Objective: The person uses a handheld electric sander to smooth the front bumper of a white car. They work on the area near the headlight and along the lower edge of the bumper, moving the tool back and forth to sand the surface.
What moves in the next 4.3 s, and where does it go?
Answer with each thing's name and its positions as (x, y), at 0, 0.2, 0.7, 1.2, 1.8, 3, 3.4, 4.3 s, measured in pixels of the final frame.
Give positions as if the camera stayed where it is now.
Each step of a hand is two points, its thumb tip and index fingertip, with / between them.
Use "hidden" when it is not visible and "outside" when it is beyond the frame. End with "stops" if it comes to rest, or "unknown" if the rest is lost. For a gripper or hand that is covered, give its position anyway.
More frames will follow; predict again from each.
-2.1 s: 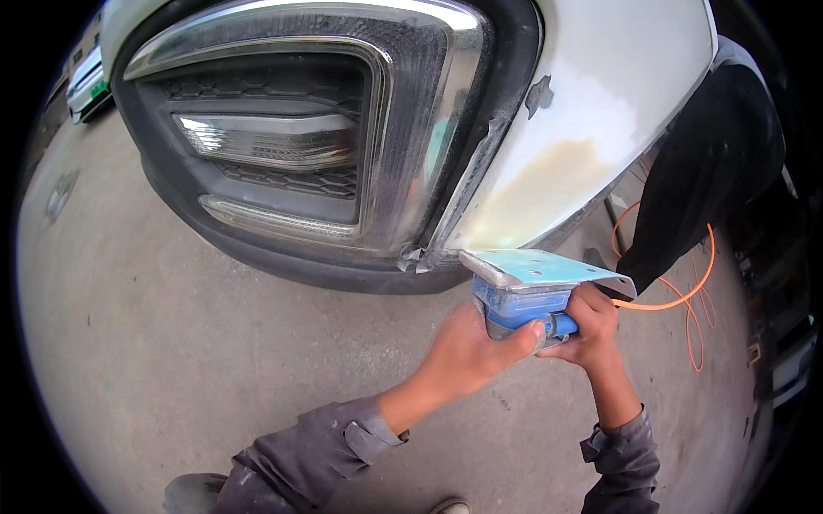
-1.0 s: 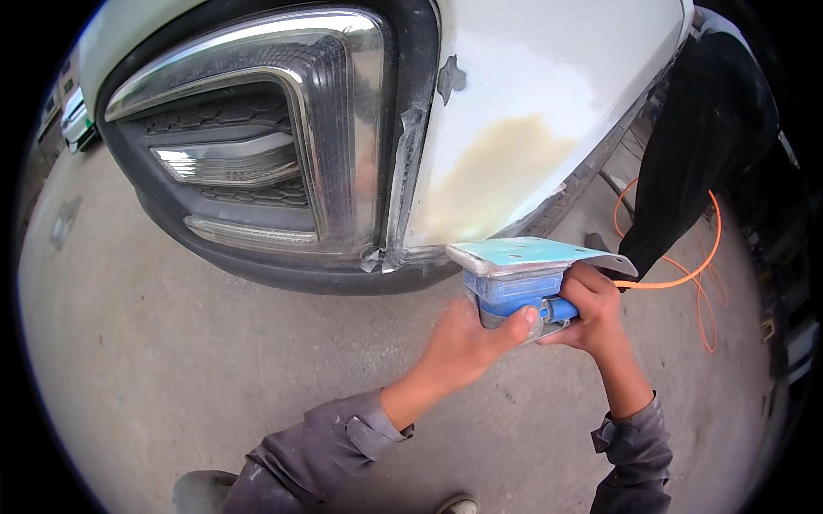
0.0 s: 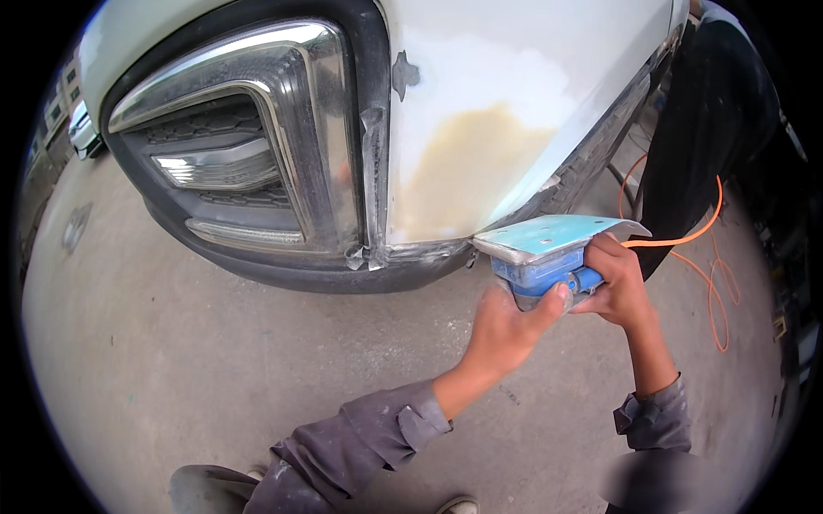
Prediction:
blue and grey handheld sander: (541, 265) (534, 265) (502, 280) (481, 341) (451, 449) (348, 427) (121, 343) (157, 364)
left hand: (564, 286)/(551, 281) (558, 288)/(544, 292) (515, 304)/(510, 294) (485, 370)/(478, 361) (463, 415)/(440, 402) (279, 457)/(281, 452) (234, 424)/(235, 420) unknown
right hand: (563, 302)/(576, 265) (558, 304)/(571, 266) (524, 331)/(544, 286) (477, 402)/(510, 355) (477, 463)/(460, 450) (355, 448)/(361, 410) (120, 372)/(127, 310) (151, 384)/(166, 339)

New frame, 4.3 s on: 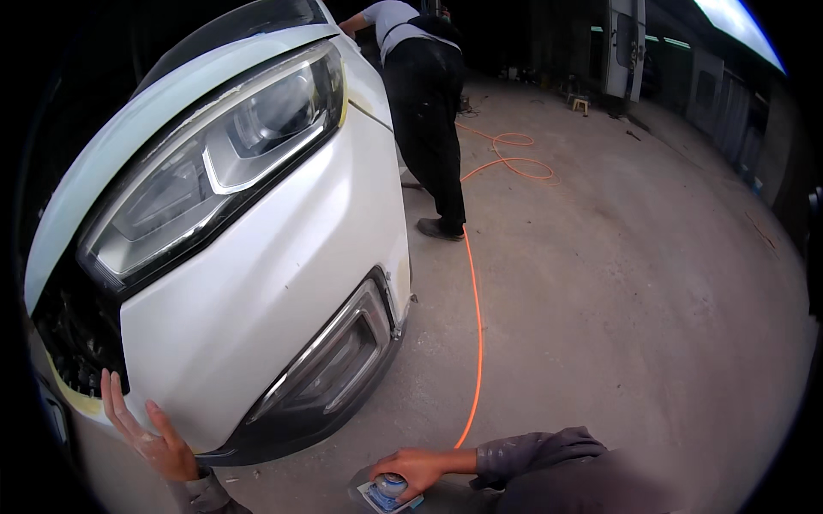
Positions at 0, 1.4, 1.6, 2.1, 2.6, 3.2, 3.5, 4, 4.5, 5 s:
blue and grey handheld sander: (388, 490) outside outside hidden outside outside outside (218, 484) (185, 459) (193, 461)
left hand: (141, 408)/(114, 380) (110, 397)/(114, 384) (110, 400)/(113, 395) (124, 387)/(125, 385) (125, 386)/(129, 386) (99, 393)/(97, 379) (92, 391)/(94, 388) (101, 395)/(101, 382) (98, 391)/(105, 384) (96, 389)/(101, 380)
right hand: (401, 499)/(373, 478) outside outside unknown

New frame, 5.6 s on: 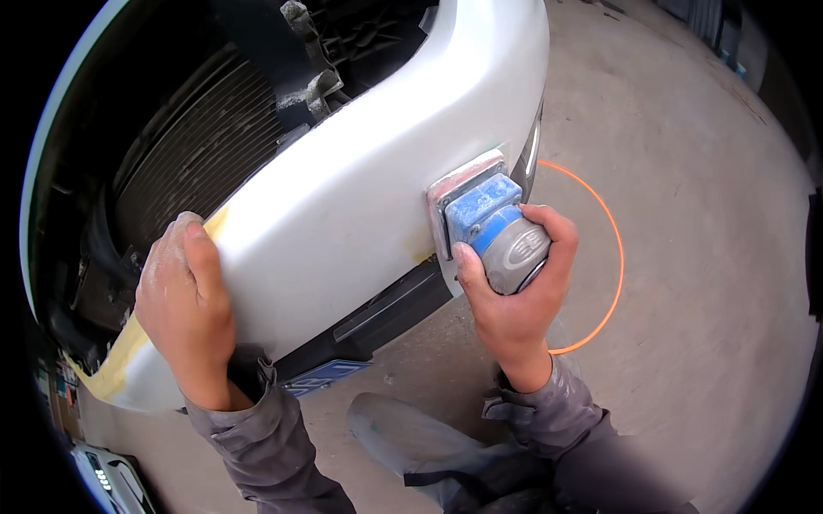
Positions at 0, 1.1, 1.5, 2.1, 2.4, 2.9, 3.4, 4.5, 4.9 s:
blue and grey handheld sander: (489, 221) (440, 254) (444, 264) (444, 274) (425, 269) (427, 290) (448, 257) (471, 248) (480, 246)
right hand: (460, 255)/(524, 211) (421, 284)/(480, 239) (428, 296)/(478, 256) (426, 305)/(479, 265) (410, 306)/(464, 264) (411, 319)/(459, 286) (426, 287)/(491, 250) (436, 276)/(501, 240) (445, 274)/(508, 236)

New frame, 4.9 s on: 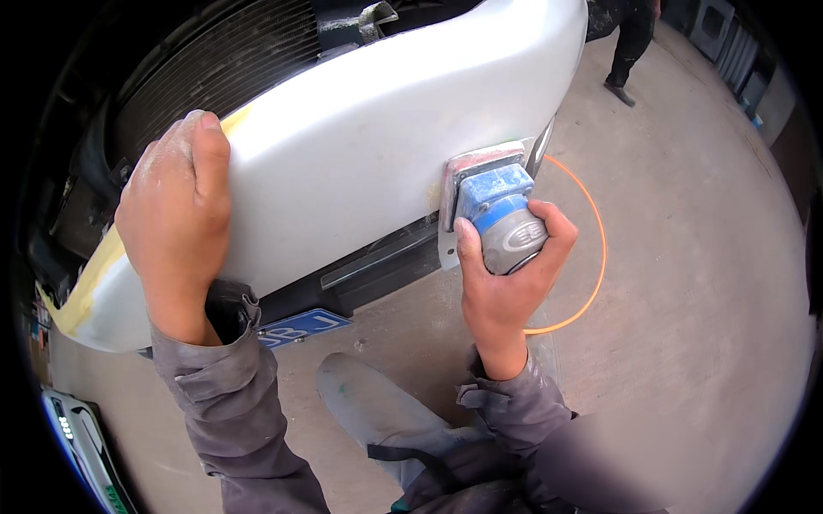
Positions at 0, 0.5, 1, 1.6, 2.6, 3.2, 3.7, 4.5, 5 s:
blue and grey handheld sander: (496, 206) (487, 211) (456, 240) (465, 218) (494, 202) (553, 168) (547, 171) (434, 226) (487, 206)
left hand: (209, 125)/(203, 123) (206, 125)/(199, 121) (210, 123)/(207, 124) (198, 127)/(195, 124) (173, 144)/(176, 138) (159, 160)/(159, 144) (167, 144)/(172, 140) (165, 148)/(166, 141) (172, 140)/(174, 135)
right hand: (455, 229)/(527, 200) (447, 235)/(520, 206) (430, 262)/(490, 230) (439, 243)/(507, 211) (463, 229)/(535, 204) (526, 183)/(579, 169) (517, 184)/(572, 172) (406, 257)/(477, 224) (456, 232)/(526, 206)

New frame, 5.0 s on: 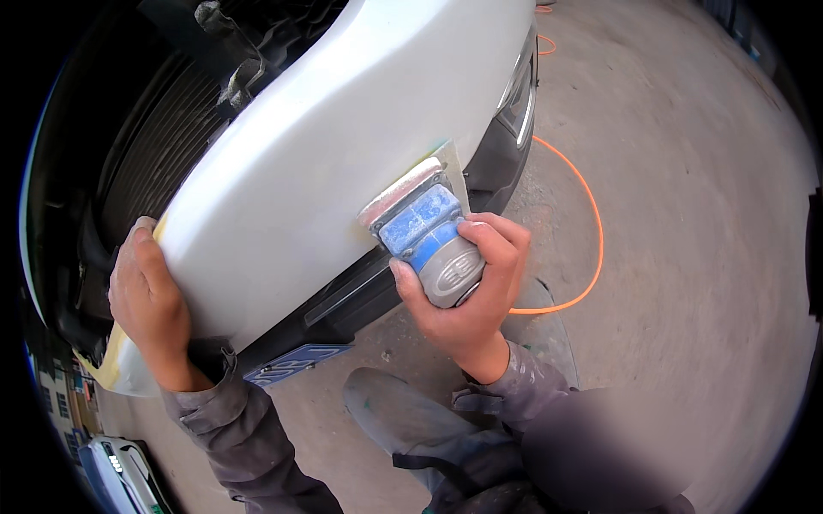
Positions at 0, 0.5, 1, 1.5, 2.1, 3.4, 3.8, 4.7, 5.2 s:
blue and grey handheld sander: (424, 231) (465, 202) (429, 218) (425, 224) (427, 211) (443, 205) (453, 206) (468, 188) (462, 191)
right hand: (402, 262)/(464, 224) (433, 232)/(497, 194) (413, 250)/(469, 200) (406, 256)/(462, 205) (410, 246)/(470, 194) (431, 236)/(484, 187) (435, 233)/(490, 184) (440, 218)/(502, 176) (427, 226)/(493, 180)

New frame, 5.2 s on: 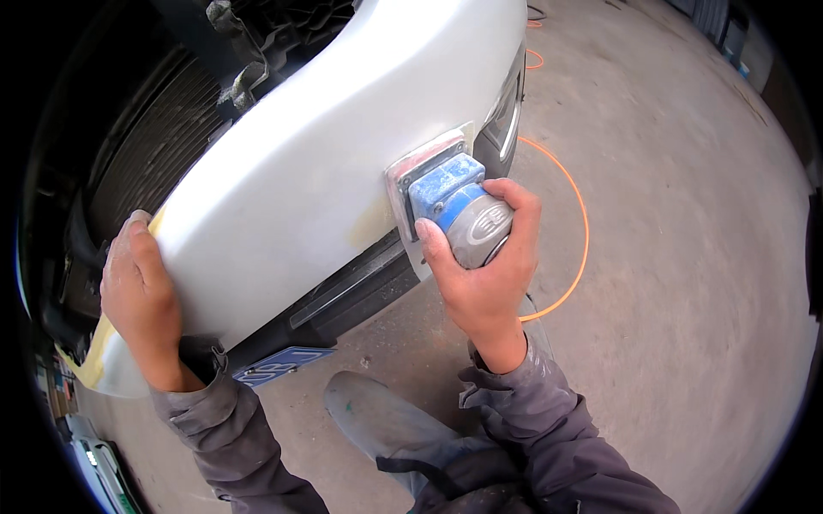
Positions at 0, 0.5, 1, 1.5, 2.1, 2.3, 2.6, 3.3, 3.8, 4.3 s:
blue and grey handheld sander: (451, 199) (401, 249) (357, 280) (416, 225) (368, 266) (387, 264) (390, 256) (405, 260) (469, 201) (429, 227)
left hand: (133, 232)/(137, 220) (130, 234)/(135, 220) (131, 233)/(133, 219) (131, 231)/(138, 219) (135, 225)/(141, 215) (137, 229)/(141, 217) (140, 224)/(146, 216) (150, 222)/(159, 225) (145, 224)/(154, 221) (139, 227)/(148, 219)
right hand: (417, 231)/(482, 189) (380, 275)/(438, 236) (348, 302)/(394, 266) (395, 255)/(459, 212) (361, 293)/(408, 251) (371, 288)/(418, 249) (375, 282)/(424, 244) (386, 284)/(430, 244) (441, 222)/(498, 188) (406, 256)/(462, 214)

